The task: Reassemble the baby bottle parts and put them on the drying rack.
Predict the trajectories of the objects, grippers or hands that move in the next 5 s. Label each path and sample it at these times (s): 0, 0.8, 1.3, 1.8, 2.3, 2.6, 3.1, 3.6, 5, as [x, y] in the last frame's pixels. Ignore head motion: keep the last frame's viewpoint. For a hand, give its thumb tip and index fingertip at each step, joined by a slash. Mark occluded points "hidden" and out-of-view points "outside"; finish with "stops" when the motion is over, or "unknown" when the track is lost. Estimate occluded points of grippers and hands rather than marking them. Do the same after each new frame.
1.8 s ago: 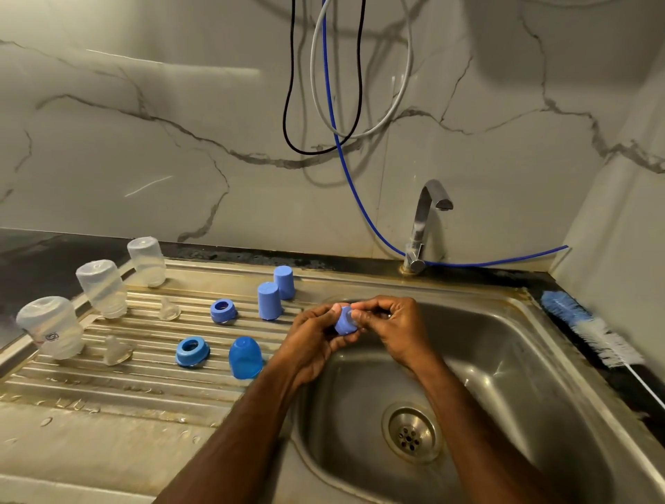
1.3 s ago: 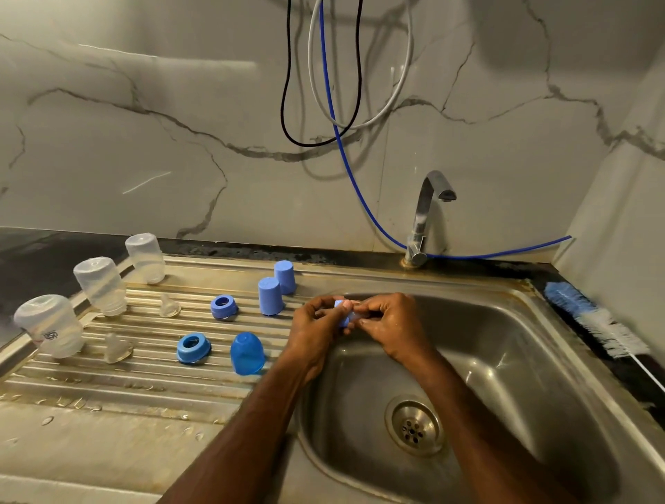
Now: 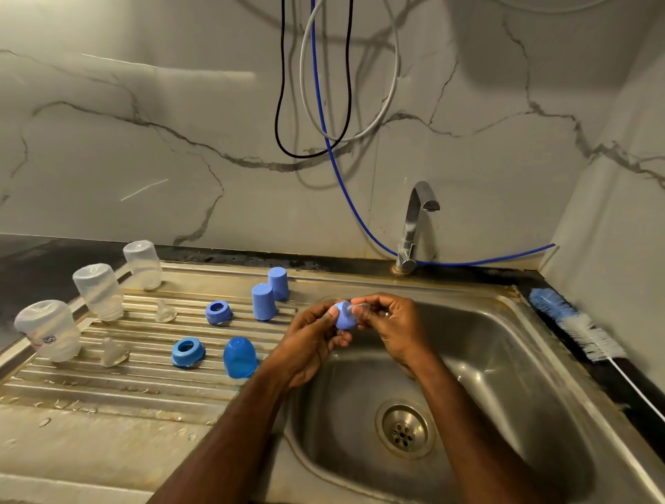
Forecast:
periwinkle screw ring: [345, 316] [235, 282] [200, 274] [310, 265] [380, 290] [379, 298] [375, 302] [378, 312] [372, 292]
small clear bottle nipple: [356, 311] [245, 274] [207, 267] [326, 262] [398, 284] [395, 287] [391, 292] [394, 304] [388, 283]
slim clear baby bottle: [143, 265] [144, 263] [144, 263] [253, 236] [350, 302] [355, 317] [350, 321] [352, 325] [348, 314]
left hand: [336, 311]/[349, 305] [189, 228]/[184, 226] [154, 260]/[159, 235] [251, 239]/[233, 231] [347, 310]/[338, 288] [367, 318]/[358, 300] [362, 323]/[352, 300] [370, 341]/[353, 300] [362, 324]/[352, 296]
right hand: [352, 310]/[352, 304] [230, 291]/[239, 266] [196, 280]/[205, 262] [306, 266]/[317, 262] [383, 287]/[383, 282] [385, 295]/[379, 285] [384, 301]/[377, 289] [372, 293]/[375, 305] [375, 295]/[370, 282]

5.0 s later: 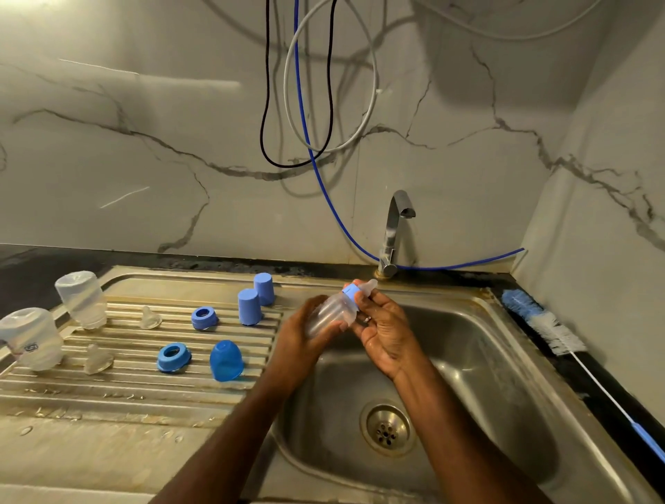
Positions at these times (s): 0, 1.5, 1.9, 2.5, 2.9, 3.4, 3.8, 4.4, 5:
periwinkle screw ring: [353, 294] [281, 288] [309, 291] [328, 302] [324, 303] [323, 298] [293, 250] [125, 254] [127, 261]
small clear bottle nipple: [368, 286] [276, 274] [316, 277] [336, 295] hidden hidden hidden hidden hidden
slim clear baby bottle: [330, 315] [289, 315] [299, 313] [307, 317] [307, 318] [309, 316] [278, 270] [135, 275] [137, 281]
periwinkle bottle cap: [264, 288] [264, 286] [316, 265] [352, 287] [340, 289] [337, 284] [308, 234] [122, 236] [122, 242]
left hand: [344, 324]/[334, 298] [294, 306]/[276, 296] [315, 319]/[288, 293] [322, 331]/[302, 296] [321, 329]/[302, 296] [324, 326]/[303, 295] [282, 257]/[257, 246] [40, 263]/[46, 261] [52, 265]/[56, 259]
right hand: [356, 297]/[351, 285] [269, 296]/[265, 275] [321, 266]/[326, 259] [355, 288]/[362, 273] [333, 300]/[349, 275] [327, 301]/[343, 269] [292, 254]/[319, 220] [118, 260]/[128, 222] [118, 268]/[139, 237]

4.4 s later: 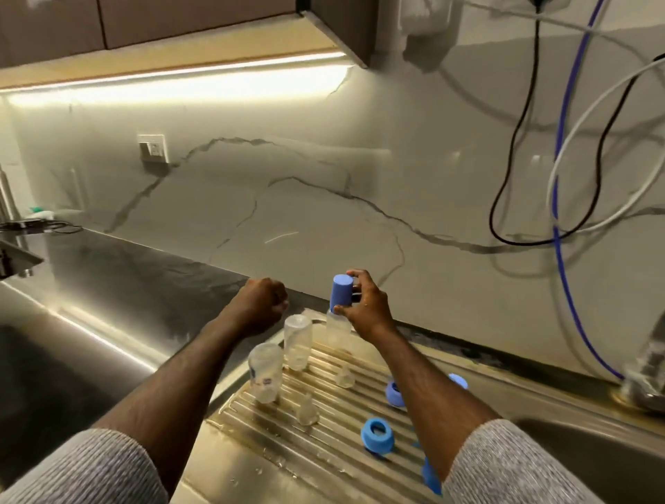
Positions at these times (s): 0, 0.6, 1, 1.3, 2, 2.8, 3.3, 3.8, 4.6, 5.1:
periwinkle screw ring: [394, 394] [394, 394] [394, 394] [394, 394] [400, 379] [591, 449] [571, 450] [593, 446] [594, 456] [588, 464]
small clear bottle nipple: [345, 376] [345, 376] [345, 376] [350, 367] [454, 347] [519, 404] [568, 446] [598, 442] [604, 456] [605, 466]
left hand: [284, 304]/[286, 302] [288, 307]/[290, 301] [304, 307]/[309, 300] [327, 318]/[332, 308] [408, 390]/[408, 368] [611, 473]/[586, 422] [585, 471]/[565, 423] [611, 476]/[583, 430] [589, 451]/[593, 434] [584, 437]/[594, 453]
right hand: [334, 312]/[347, 278] [324, 317]/[342, 290] [339, 364]/[339, 356] [344, 366]/[343, 359] [455, 341]/[445, 337] [587, 474]/[596, 433] [583, 464]/[583, 426] [608, 444]/[616, 450] [613, 460]/[611, 447] [600, 476]/[600, 447]

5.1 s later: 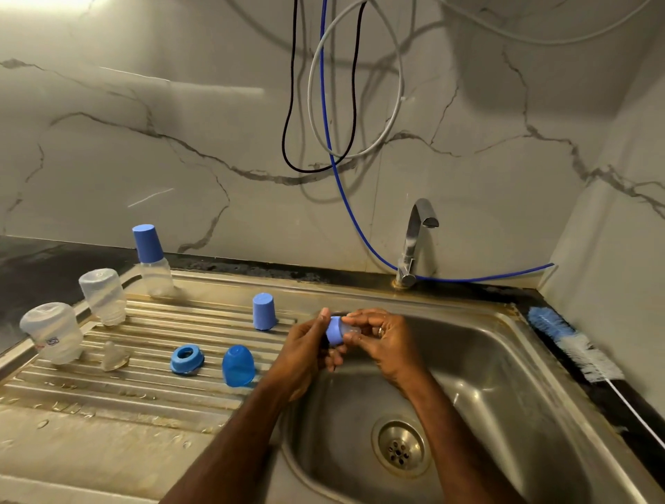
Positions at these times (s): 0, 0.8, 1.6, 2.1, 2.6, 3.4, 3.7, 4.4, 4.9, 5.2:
periwinkle screw ring: [335, 330] [334, 340] [338, 339] [336, 333] [272, 312] [147, 301] [240, 289] [373, 301] [365, 302] [362, 301]
small clear bottle nipple: [351, 329] [353, 338] [354, 337] [351, 328] [292, 309] [170, 298] [264, 286] [388, 289] [380, 292] [378, 293]
slim clear baby bottle: [103, 296] [103, 296] [103, 296] [103, 296] [103, 296] [102, 296] [157, 238] [343, 320] [339, 323] [334, 318]
left hand: [329, 312]/[345, 323] [334, 317]/[352, 335] [339, 324]/[346, 330] [332, 320]/[346, 330] [250, 284]/[247, 313] [117, 287]/[113, 259] [164, 241]/[149, 214] [361, 334]/[343, 307] [344, 315]/[344, 314] [348, 318]/[332, 303]
right hand: [343, 336]/[342, 317] [344, 348]/[340, 327] [347, 343]/[345, 325] [347, 340]/[346, 319] [273, 319]/[279, 297] [144, 310]/[158, 286] [247, 292]/[247, 276] [378, 301]/[377, 290] [372, 304]/[372, 291] [370, 306]/[368, 291]

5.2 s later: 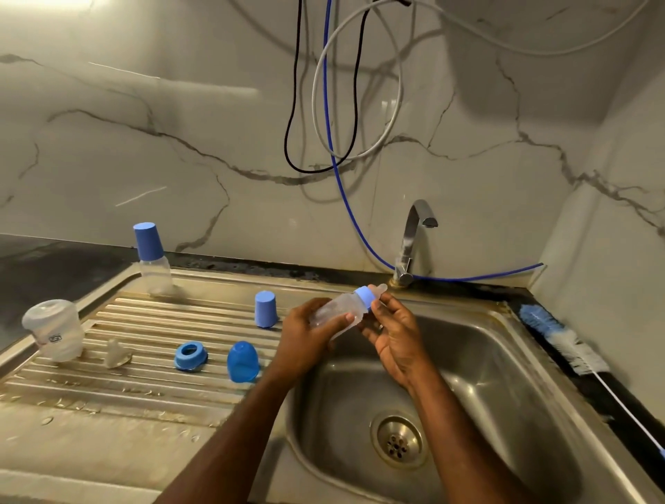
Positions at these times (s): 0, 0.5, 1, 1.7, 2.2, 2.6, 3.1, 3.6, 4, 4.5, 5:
periwinkle screw ring: [365, 298] [368, 298] [373, 293] [371, 304] [368, 303] [383, 317] [389, 315] [373, 302] [364, 290] [251, 276] [260, 277]
small clear bottle nipple: [379, 290] [381, 287] [386, 283] [384, 294] [380, 292] [399, 306] [401, 312] [386, 291] [379, 282] [267, 271] [275, 271]
slim clear baby bottle: [338, 315] [345, 324] [346, 321] [347, 328] [347, 329] [359, 339] [362, 346] [353, 328] [337, 309] [224, 287] [237, 289]
periwinkle bottle cap: [265, 309] [265, 309] [265, 309] [265, 309] [265, 309] [265, 309] [265, 309] [265, 309] [265, 309] [265, 309] [307, 270]
left hand: [352, 314]/[334, 300] [339, 305]/[350, 316] [334, 305]/[350, 320] [359, 323]/[353, 312] [343, 312]/[351, 320] [359, 324]/[364, 333] [356, 323]/[365, 338] [345, 312]/[355, 320] [347, 318]/[338, 294] [237, 309]/[216, 271] [246, 308]/[226, 270]
right hand: [372, 303]/[369, 289] [377, 298]/[369, 289] [383, 297]/[374, 285] [373, 303]/[370, 297] [381, 300]/[363, 291] [388, 293]/[372, 287] [376, 308]/[368, 290] [377, 297]/[365, 288] [367, 295]/[362, 281] [272, 314]/[280, 279] [311, 270]/[318, 266]

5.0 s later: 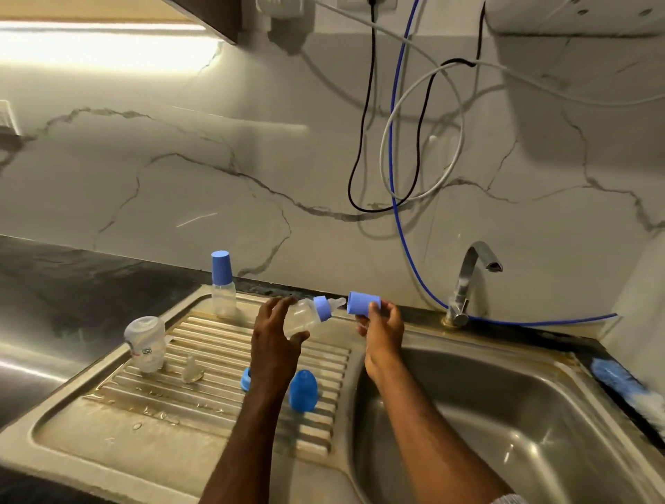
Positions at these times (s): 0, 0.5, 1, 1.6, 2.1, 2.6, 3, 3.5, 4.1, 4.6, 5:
periwinkle screw ring: [322, 309] [326, 304] [309, 283] [286, 287] stops
slim clear baby bottle: [299, 318] [306, 320] [296, 308] [285, 309] stops
periwinkle bottle cap: [364, 304] [343, 294] [319, 268] [286, 272] stops
wide sky-blue screw ring: [246, 379] [246, 379] [246, 379] [246, 379] [246, 379] [250, 378] [251, 357] [355, 343] [371, 359] [396, 343] [389, 350]
wide clear bottle nipple: [191, 370] [191, 370] [191, 370] hidden hidden hidden [197, 366] [322, 330] [348, 342] [377, 350] [378, 352]
left hand: [308, 337]/[292, 300] [317, 337]/[297, 303] [314, 323]/[284, 292] [261, 327]/[262, 313] [242, 339]/[244, 327] [202, 375]/[194, 339] [197, 377]/[199, 354] [330, 332]/[325, 326] [360, 342]/[356, 335] [389, 352]/[380, 341] [387, 367]/[377, 326]
right hand: [369, 304]/[374, 300] [333, 304]/[351, 285] [310, 283]/[325, 252] [279, 288]/[292, 264] [279, 315]/[284, 306] [251, 390]/[238, 371] [247, 369]/[238, 346] [348, 357]/[354, 331] [365, 367]/[374, 345] [395, 352]/[404, 333] [385, 360]/[395, 337]

